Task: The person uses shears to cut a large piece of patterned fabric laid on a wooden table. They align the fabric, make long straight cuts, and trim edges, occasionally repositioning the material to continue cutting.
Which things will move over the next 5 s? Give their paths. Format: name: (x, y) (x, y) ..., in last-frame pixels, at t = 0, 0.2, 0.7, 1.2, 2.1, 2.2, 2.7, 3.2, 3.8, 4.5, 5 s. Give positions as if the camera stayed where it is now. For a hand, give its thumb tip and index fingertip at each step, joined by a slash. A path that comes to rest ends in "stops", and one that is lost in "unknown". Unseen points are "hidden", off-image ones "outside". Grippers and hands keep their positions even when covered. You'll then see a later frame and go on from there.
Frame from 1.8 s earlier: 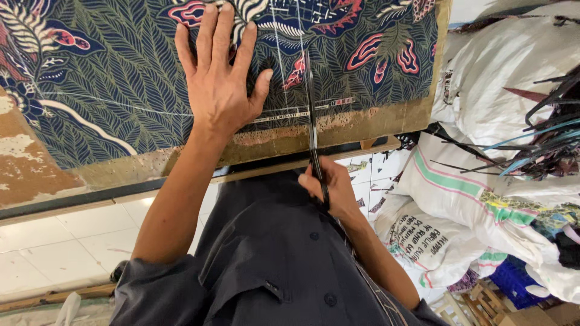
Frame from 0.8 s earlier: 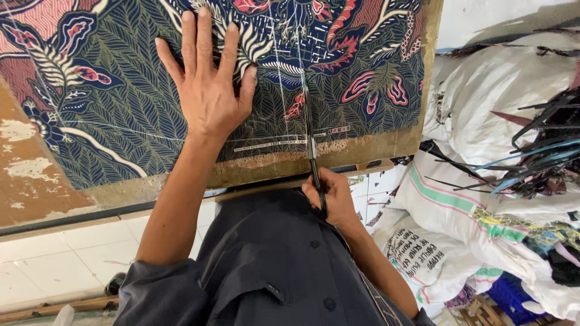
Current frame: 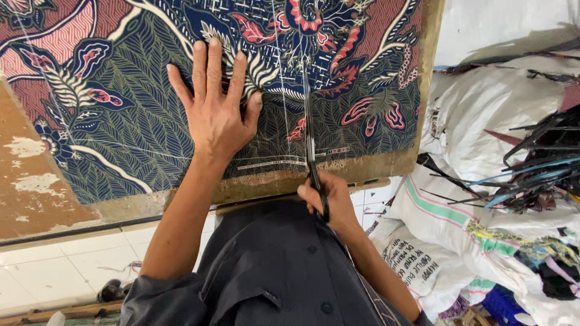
black-handled shears: (310, 148) (308, 139) (308, 121) (308, 105) (305, 84) (307, 70) (305, 55) (304, 44) (303, 25) outside outside
right hand: (299, 189)/(306, 192) (299, 177)/(305, 181) (299, 164)/(306, 170) (297, 150)/(306, 156) (297, 131)/(304, 139) (297, 120)/(300, 127) (294, 107)/(301, 116) (298, 99)/(303, 105) (293, 80)/(298, 89) (290, 59)/(295, 70) (289, 31)/(293, 43)

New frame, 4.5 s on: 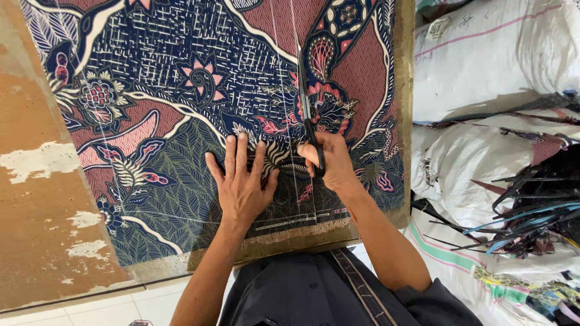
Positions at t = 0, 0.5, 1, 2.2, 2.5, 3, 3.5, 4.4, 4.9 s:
black-handled shears: (305, 106) (303, 86) (302, 68) (298, 28) (300, 22) (297, 2) outside outside outside
left hand: (275, 170)/(262, 145) (274, 169)/(261, 144) (275, 169)/(261, 143) (272, 177)/(260, 144) (319, 180)/(305, 144) (333, 185)/(317, 148) (333, 186)/(317, 148) (340, 159)/(317, 121) (341, 158)/(317, 121)
right hand: (300, 147)/(303, 154) (299, 129)/(302, 136) (296, 110)/(300, 117) (294, 74)/(299, 83) (293, 69)/(299, 78) (291, 52)/(299, 63) (287, 29)/(296, 42) (287, 12)/(292, 24) outside/(289, 1)

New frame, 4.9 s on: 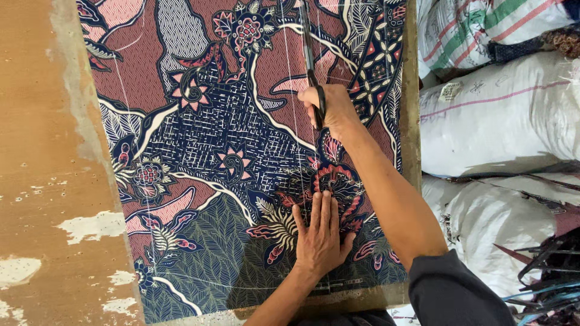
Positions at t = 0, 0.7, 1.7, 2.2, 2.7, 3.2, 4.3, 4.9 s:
black-handled shears: (309, 60) (306, 44) (304, 15) (304, 5) outside outside outside outside
right hand: (302, 94)/(307, 105) (302, 78)/(308, 87) (294, 41)/(298, 51) (293, 25)/(297, 35) (290, 11)/(297, 25) (289, 1)/(294, 9) outside outside

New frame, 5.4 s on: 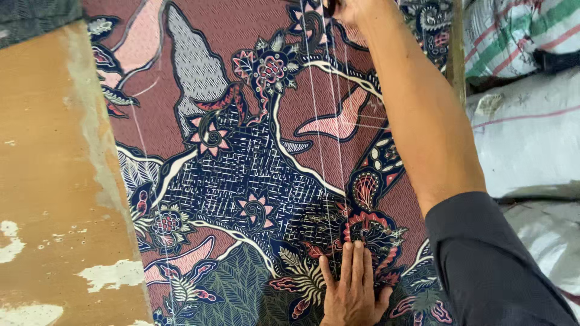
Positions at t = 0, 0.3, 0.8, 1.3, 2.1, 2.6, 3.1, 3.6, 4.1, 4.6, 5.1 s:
black-handled shears: (330, 5) (402, 83) (564, 258) (514, 286) outside (541, 36) (537, 13) (482, 14) (489, 8) (495, 6) (505, 5)
left hand: (389, 286)/(363, 248) (388, 284)/(363, 245) (390, 285)/(381, 262) (448, 266)/(440, 247) (478, 132)/(465, 119) (470, 24)/(438, 4) (454, 14)/(439, 1) (414, 32)/(381, 17) (416, 26)/(380, 18) (416, 24)/(378, 16) (423, 21)/(389, 16)
right hand: outside/(325, 4) (347, 1)/(354, 15) (514, 281)/(515, 281) (518, 307)/(522, 314) outside outside/(569, 72) outside (562, 24)/(552, 21) (563, 17)/(555, 13) (555, 20)/(553, 13) (558, 21)/(555, 13)

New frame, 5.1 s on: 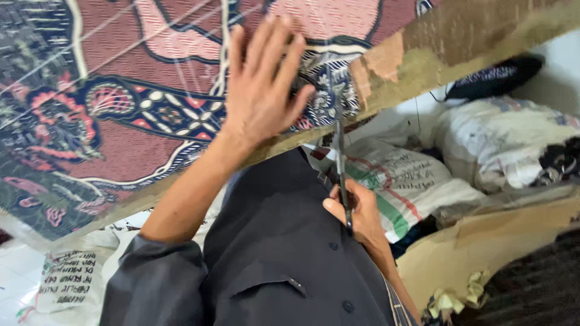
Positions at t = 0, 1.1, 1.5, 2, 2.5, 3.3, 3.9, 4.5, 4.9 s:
black-handled shears: (341, 163) (338, 154) (339, 165) (339, 153) (337, 166) (248, 199) (184, 222) outside outside
left hand: (306, 93)/(299, 49) (313, 86)/(298, 20) (310, 89)/(293, 19) (311, 86)/(298, 19) (308, 88)/(296, 17) (181, 163)/(150, 138) outside outside outside
right hand: (326, 203)/(335, 200) (326, 206)/(331, 203) (326, 202)/(333, 202) (327, 202)/(334, 202) (327, 202)/(336, 203) (284, 200)/(289, 201) (158, 230)/(166, 224) outside outside

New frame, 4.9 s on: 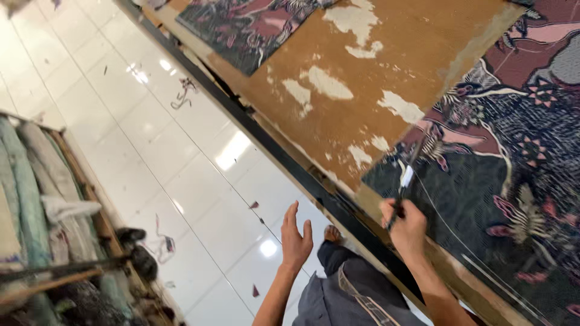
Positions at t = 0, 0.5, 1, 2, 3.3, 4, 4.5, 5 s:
black-handled shears: (407, 177) (354, 77) (379, 120) (381, 115) outside outside (537, 272) (363, 96)
gray taped weight block: hidden outside outside (356, 12) stops
left hand: (306, 223)/(295, 204) (306, 16)/outside outside (323, 71)/(336, 61) (349, 87)/(345, 68) (342, 90)/(339, 75) (345, 88)/(344, 71) (327, 76)/(330, 71)
right hand: (383, 203)/(384, 205) (331, 94)/(337, 97) (350, 130)/(354, 141) (354, 127)/(355, 135) (559, 306)/(558, 307) (547, 314)/(545, 316) (524, 271)/(509, 252) (342, 104)/(347, 105)

